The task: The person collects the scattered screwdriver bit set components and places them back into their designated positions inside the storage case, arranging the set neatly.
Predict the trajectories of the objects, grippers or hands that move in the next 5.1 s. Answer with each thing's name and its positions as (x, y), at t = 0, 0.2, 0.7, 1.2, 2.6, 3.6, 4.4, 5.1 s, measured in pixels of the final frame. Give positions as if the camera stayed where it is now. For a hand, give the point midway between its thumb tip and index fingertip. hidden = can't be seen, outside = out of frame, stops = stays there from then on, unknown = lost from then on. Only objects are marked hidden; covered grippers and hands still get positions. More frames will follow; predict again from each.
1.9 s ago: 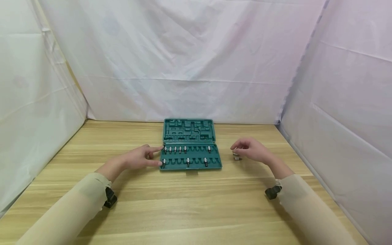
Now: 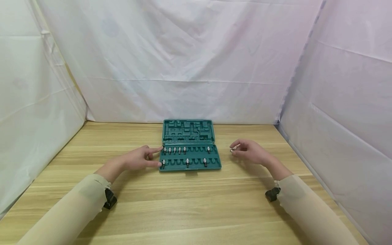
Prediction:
silver screwdriver bit socket: (233, 150) (231, 149) (228, 145) (217, 145) (193, 143) (190, 148) stops
right hand: (233, 152) (231, 150) (228, 147) (218, 146) (192, 144) (189, 149) stops

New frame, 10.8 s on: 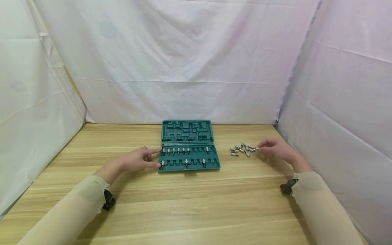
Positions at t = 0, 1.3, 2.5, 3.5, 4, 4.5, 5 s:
silver screwdriver bit socket: (257, 149) (232, 139) (205, 138) (195, 147) stops
right hand: (260, 150) (230, 136) (205, 138) (194, 147) (193, 149) stops

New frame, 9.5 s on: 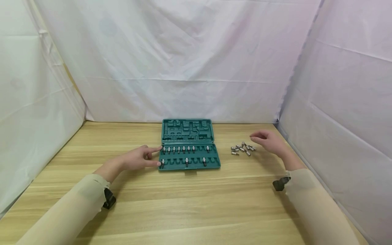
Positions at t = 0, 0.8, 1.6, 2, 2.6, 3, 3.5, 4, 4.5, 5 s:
silver screwdriver bit socket: (253, 148) (253, 148) (254, 149) (256, 145) (250, 139) (245, 138) (234, 136) (222, 138) (211, 140) (202, 143)
right hand: (252, 137) (257, 148) (257, 150) (259, 147) (253, 139) (247, 137) (235, 135) (222, 135) (211, 140) (202, 143)

